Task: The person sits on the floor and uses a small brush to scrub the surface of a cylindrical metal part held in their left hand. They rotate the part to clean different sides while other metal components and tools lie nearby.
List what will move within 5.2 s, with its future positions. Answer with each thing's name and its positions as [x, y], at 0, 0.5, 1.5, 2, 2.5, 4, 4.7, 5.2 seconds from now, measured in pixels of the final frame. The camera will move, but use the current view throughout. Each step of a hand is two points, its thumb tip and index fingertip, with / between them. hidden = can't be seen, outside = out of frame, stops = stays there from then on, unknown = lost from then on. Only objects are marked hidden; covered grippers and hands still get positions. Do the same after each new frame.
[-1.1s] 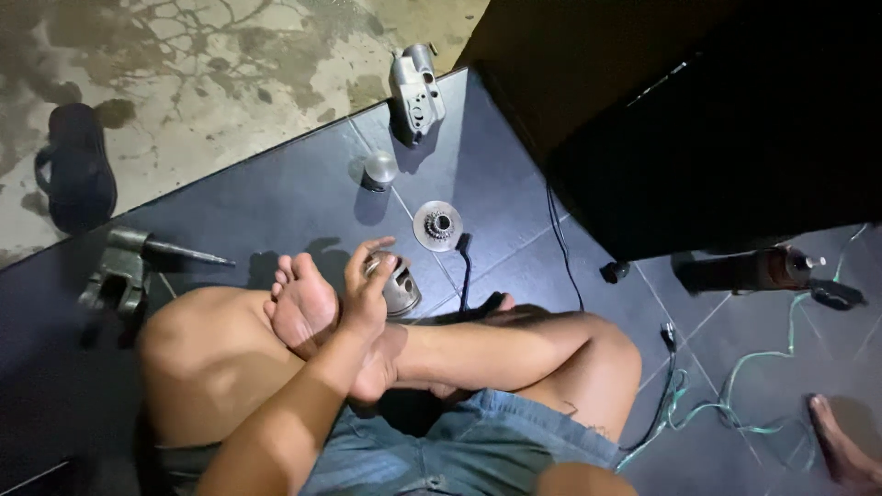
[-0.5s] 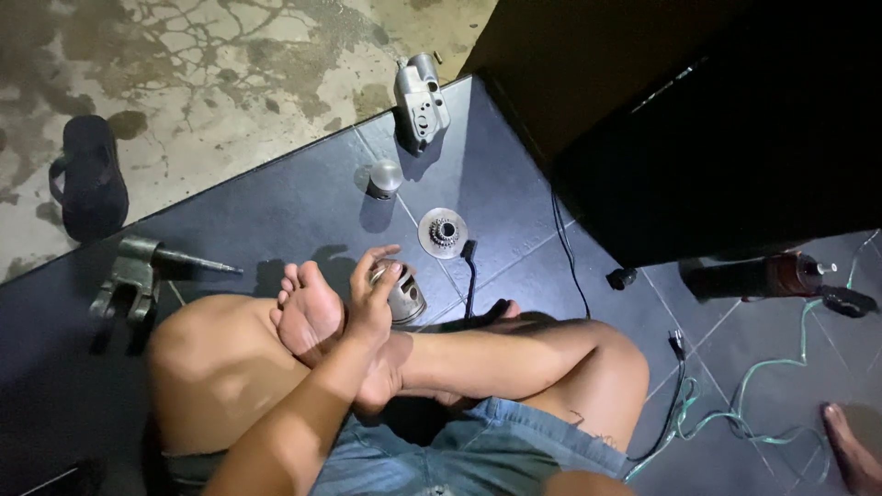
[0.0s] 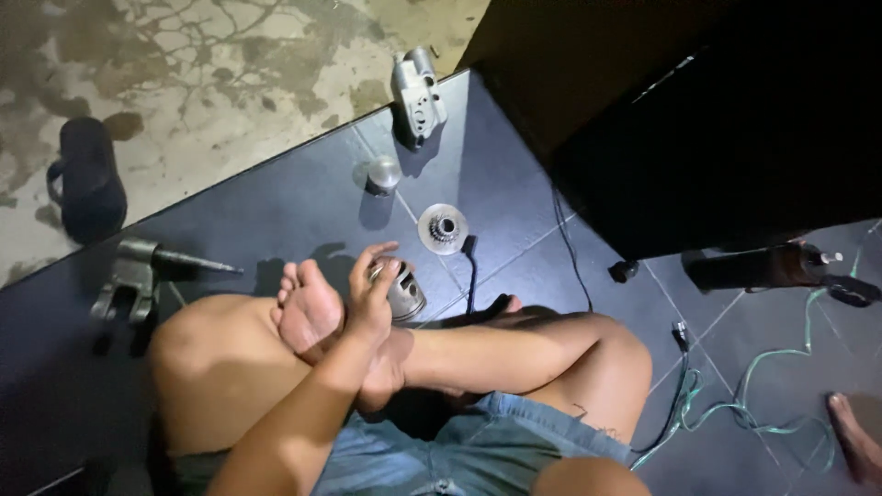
large metal piston with side openings: [401, 291] [403, 289] [420, 271] [417, 280] stops
small dark toothbrush: [474, 274] [472, 274] [474, 303] [461, 316] [458, 322] [462, 316] [463, 321] [459, 315]
left hand: [395, 263]/[397, 246] [383, 266]/[393, 242] [416, 264]/[413, 251] [417, 267]/[410, 258] [427, 266]/[413, 262] [432, 284]/[426, 255] [431, 280]/[424, 254] [425, 268]/[420, 262]
right hand: outside/[438, 493] [468, 264]/[479, 261] [481, 292]/[476, 285] [457, 297]/[452, 298] [454, 302]/[452, 308] [460, 292]/[457, 298] [457, 303]/[458, 310] [454, 294]/[455, 300]

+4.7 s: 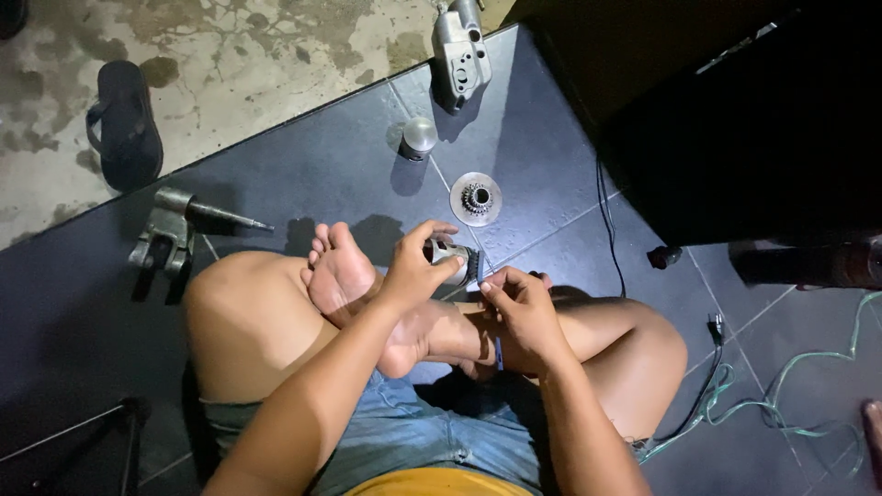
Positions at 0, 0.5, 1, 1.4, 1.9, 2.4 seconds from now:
small dark toothbrush: [488, 303] [485, 296] [484, 303] [490, 285] [486, 299] [492, 291]
right hand: [484, 285]/[485, 292] [482, 276]/[482, 282] [482, 287]/[485, 292] [487, 264]/[488, 272] [481, 282]/[485, 288] [486, 267]/[488, 277]

